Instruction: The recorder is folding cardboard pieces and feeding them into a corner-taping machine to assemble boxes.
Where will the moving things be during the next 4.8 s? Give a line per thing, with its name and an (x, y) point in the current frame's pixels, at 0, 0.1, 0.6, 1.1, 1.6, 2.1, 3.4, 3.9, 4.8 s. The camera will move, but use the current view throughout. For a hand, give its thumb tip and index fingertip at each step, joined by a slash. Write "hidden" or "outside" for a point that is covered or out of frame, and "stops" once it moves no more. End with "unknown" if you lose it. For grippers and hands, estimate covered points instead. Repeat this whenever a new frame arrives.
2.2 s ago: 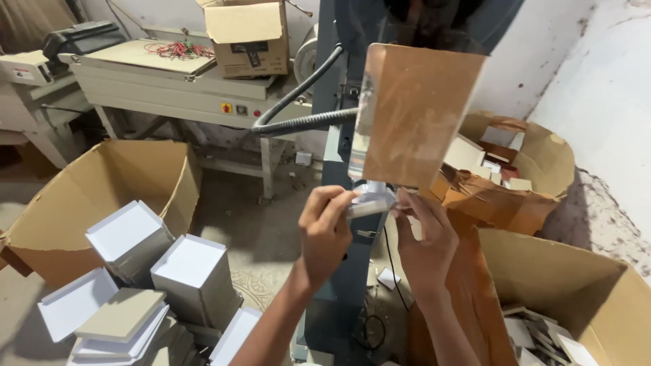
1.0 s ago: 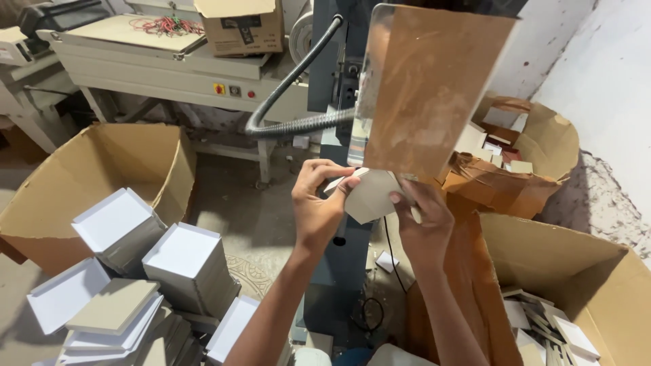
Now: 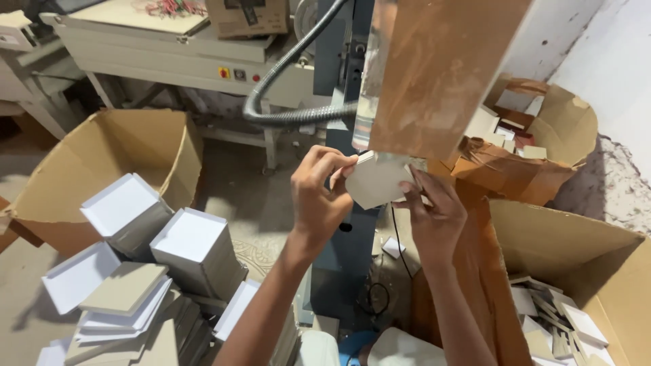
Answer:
grey cardboard box tray 1: (379, 180) (385, 184) (563, 332) (553, 332) hidden hidden hidden hidden hidden
grey cardboard box tray 2: (237, 308) (237, 308) (243, 341) (242, 337) (358, 324) (376, 187) stops
left hand: (341, 175)/(350, 159) (347, 175)/(353, 162) (280, 349)/(273, 349) (271, 345)/(271, 341) (329, 305)/(327, 301) (343, 175)/(354, 164) (335, 179)/(343, 166) (346, 177)/(354, 164) (344, 180)/(351, 164)
right hand: (404, 184)/(411, 167) (415, 193)/(419, 177) (586, 356)/(582, 361) (583, 357)/outside (406, 316)/(418, 275) (414, 197)/(409, 174) (396, 194)/(401, 171) stops

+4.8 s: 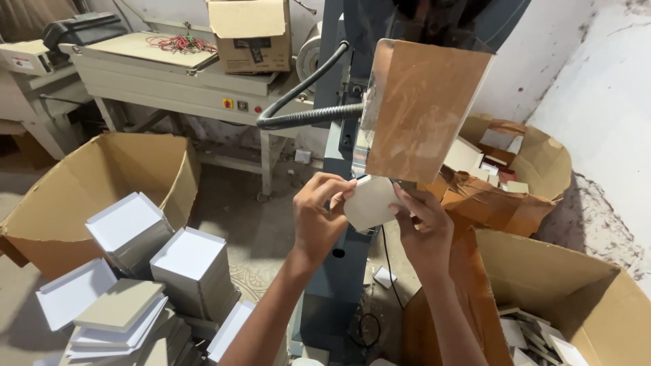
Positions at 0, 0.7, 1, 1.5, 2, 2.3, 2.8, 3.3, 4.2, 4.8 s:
grey cardboard box tray 2: (371, 202) (524, 307) hidden hidden hidden hidden hidden hidden hidden hidden
grey cardboard box tray 3: (232, 330) (232, 330) (249, 336) (375, 248) (374, 204) (387, 200) (372, 202) (378, 203) (371, 207) (371, 204)
left hand: (346, 194)/(352, 179) (293, 329)/(281, 324) (273, 347)/(268, 349) (349, 238)/(345, 230) (348, 194)/(357, 180) (365, 201)/(376, 190) (349, 193)/(354, 179) (356, 201)/(364, 189) (347, 201)/(354, 185) (347, 195)/(349, 186)
right hand: (391, 208)/(396, 186) (559, 345)/(554, 345) outside (402, 254)/(404, 233) (400, 210)/(401, 195) (407, 214)/(412, 196) (397, 209)/(400, 192) (401, 211)/(408, 188) (395, 210)/(404, 189) (392, 207)/(397, 190)

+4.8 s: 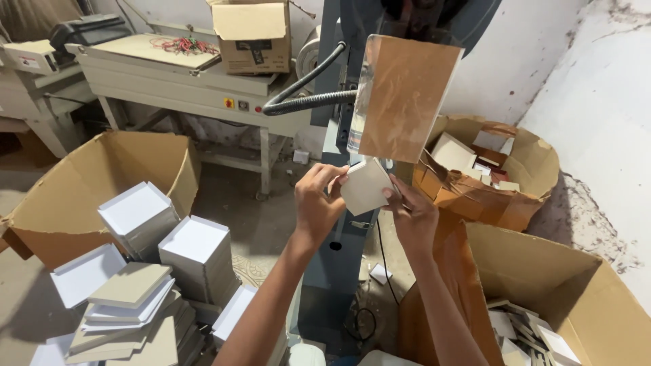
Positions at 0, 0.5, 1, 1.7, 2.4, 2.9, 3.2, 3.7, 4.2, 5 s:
grey cardboard box tray 3: (365, 186) (382, 215) hidden hidden hidden hidden hidden hidden hidden hidden
grey cardboard box tray 4: (234, 312) (234, 312) (251, 313) (365, 221) (369, 187) (375, 183) (371, 185) (382, 176) (368, 183) (370, 185)
left hand: (343, 178)/(345, 168) (346, 202)/(344, 191) (275, 326)/(270, 325) (342, 211)/(341, 197) (349, 175)/(358, 160) (350, 172)/(359, 159) (351, 170)/(357, 158) (357, 180)/(366, 169) (345, 173)/(351, 161) (349, 177)/(353, 161)
right hand: (386, 190)/(391, 175) (422, 230)/(427, 216) unknown

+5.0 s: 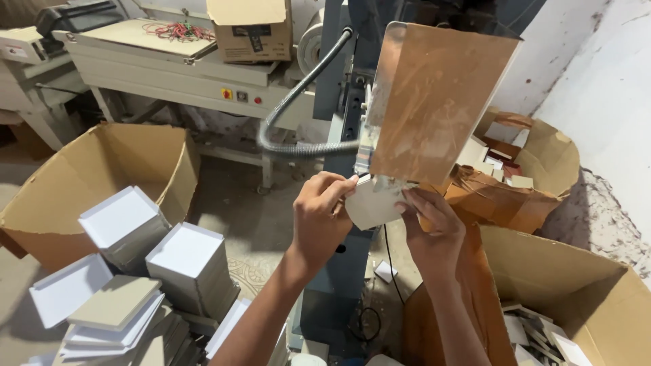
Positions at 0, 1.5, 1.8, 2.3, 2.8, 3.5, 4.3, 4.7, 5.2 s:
grey cardboard box tray 5: (228, 327) (368, 261) (379, 206) (386, 195) (374, 204) (375, 202) (375, 197) (377, 202) (543, 320)
left hand: (349, 196)/(354, 179) (342, 251)/(340, 240) (352, 192)/(363, 177) (360, 194)/(377, 182) (344, 193)/(355, 180) (346, 190)/(355, 176) (350, 189)/(353, 178) (354, 196)/(355, 183) (298, 347)/(289, 338)
right hand: (398, 207)/(403, 191) (405, 265)/(404, 242) (411, 207)/(409, 188) (403, 210)/(408, 191) (400, 209)/(404, 190) (399, 207)/(401, 190) (399, 206)/(406, 187) (405, 214)/(413, 194) (580, 361)/(565, 344)

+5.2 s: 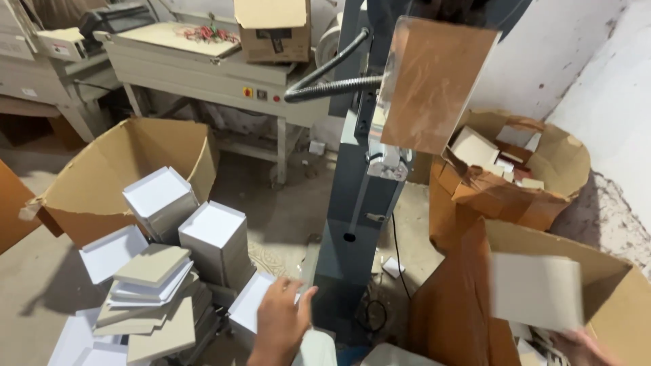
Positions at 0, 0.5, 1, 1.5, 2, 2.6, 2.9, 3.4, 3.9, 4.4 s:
grey cardboard box tray 6: (254, 300) (333, 290) (385, 173) (389, 173) (385, 174) (384, 172) (384, 173) (386, 172) (386, 172) (402, 269)
left hand: (314, 292)/(306, 285) (308, 293)/(307, 288) (361, 160)/(371, 145) (363, 168)/(378, 149) (358, 163)/(369, 148) (356, 164)/(371, 146) (361, 163)/(368, 148) (354, 165)/(364, 150) (360, 163)/(366, 150) (365, 273)/(364, 265)
right hand: (570, 333)/(558, 319) (414, 304)/(423, 282) (408, 181)/(411, 163) (407, 184)/(414, 166) (408, 183)/(410, 163) (413, 176)/(422, 155) (408, 179)/(412, 162) (409, 172)/(424, 156) (407, 179)/(415, 162) (453, 285)/(459, 278)

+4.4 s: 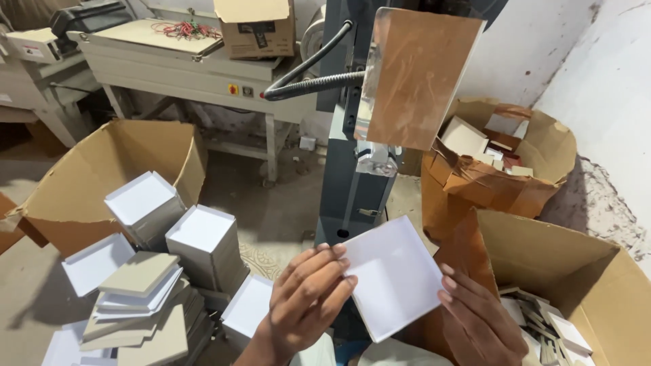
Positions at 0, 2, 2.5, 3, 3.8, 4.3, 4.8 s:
grey cardboard box tray 7: (249, 305) (259, 301) (259, 301) (331, 305) (372, 169) stops
left hand: (352, 285)/(351, 277) (281, 325)/(278, 326) (282, 324)/(277, 326) (306, 309)/(303, 308) (345, 163)/(357, 145) (349, 162)/(368, 146) (347, 160)/(353, 141)

